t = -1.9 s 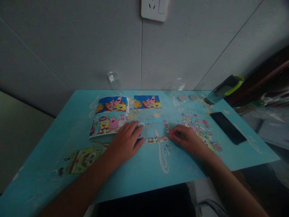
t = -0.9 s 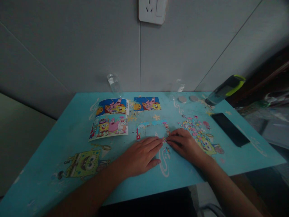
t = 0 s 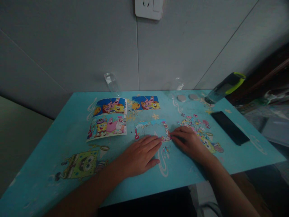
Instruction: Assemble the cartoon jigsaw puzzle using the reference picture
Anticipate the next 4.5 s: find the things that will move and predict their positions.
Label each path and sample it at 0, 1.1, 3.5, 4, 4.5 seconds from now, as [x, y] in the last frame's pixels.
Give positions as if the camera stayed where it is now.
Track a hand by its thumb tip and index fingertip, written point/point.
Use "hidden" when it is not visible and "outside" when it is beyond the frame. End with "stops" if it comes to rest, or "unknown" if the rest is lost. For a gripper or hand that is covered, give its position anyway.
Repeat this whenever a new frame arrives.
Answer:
left hand: [159, 162]/[164, 144] [144, 137]/[144, 126] [139, 160]/[140, 145] unknown
right hand: [174, 138]/[169, 135] [165, 132]/[161, 125] unknown

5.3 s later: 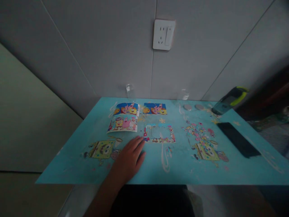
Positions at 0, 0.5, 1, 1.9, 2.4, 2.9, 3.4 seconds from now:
left hand: [144, 153]/[147, 142] [144, 154]/[147, 141] [145, 154]/[149, 141] [143, 155]/[144, 139] [139, 156]/[143, 141] [114, 159]/[117, 144] [111, 148]/[120, 136]

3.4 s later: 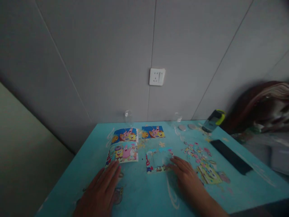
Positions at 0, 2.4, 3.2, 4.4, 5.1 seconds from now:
pink puzzle piece: hidden [198, 159] [166, 147] [171, 146] [166, 153]
light blue cartoon reference picture: [123, 153] [121, 160] stops
left hand: [112, 187]/[123, 170] [122, 180]/[127, 167] [120, 185]/[125, 169] stops
right hand: [183, 176]/[168, 166] [200, 164]/[202, 164] [170, 148]/[169, 148] [174, 147]/[174, 147] [170, 152]/[169, 153]

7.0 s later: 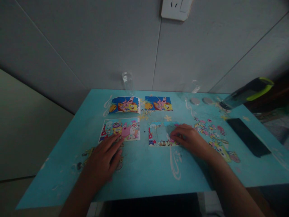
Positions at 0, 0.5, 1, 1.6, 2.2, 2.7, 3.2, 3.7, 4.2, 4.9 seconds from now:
left hand: [120, 153]/[124, 139] [120, 153]/[124, 139] [119, 153]/[123, 140] [118, 153]/[125, 139] [161, 155]/[170, 147] [157, 153]/[164, 145] [156, 153]/[164, 145] [156, 148]/[158, 139] [154, 147]/[157, 141] [150, 143]/[152, 135]
right hand: [173, 137]/[171, 138] [180, 136]/[177, 136] [181, 144]/[179, 141] [175, 144]/[172, 137] [175, 144]/[171, 139] [176, 145]/[172, 140] [177, 144]/[174, 139] [176, 145]/[173, 140] [174, 144]/[172, 135] [174, 145]/[172, 135]

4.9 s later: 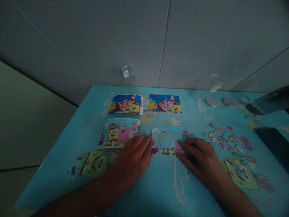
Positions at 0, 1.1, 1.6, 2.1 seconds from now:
left hand: [151, 152]/[155, 143] [155, 153]/[155, 142] [169, 152]/[168, 135] [167, 151]/[169, 135]
right hand: [181, 156]/[179, 144] [189, 149]/[185, 141] [192, 154]/[185, 147] [189, 154]/[181, 148]

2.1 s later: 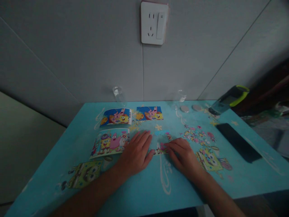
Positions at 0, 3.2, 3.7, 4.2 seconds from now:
light blue cartoon reference picture: [111, 142] hidden hidden [112, 149]
right hand: [170, 150]/[164, 147] [231, 153]/[224, 147] [229, 150]/[222, 146] [214, 147]/[211, 144]

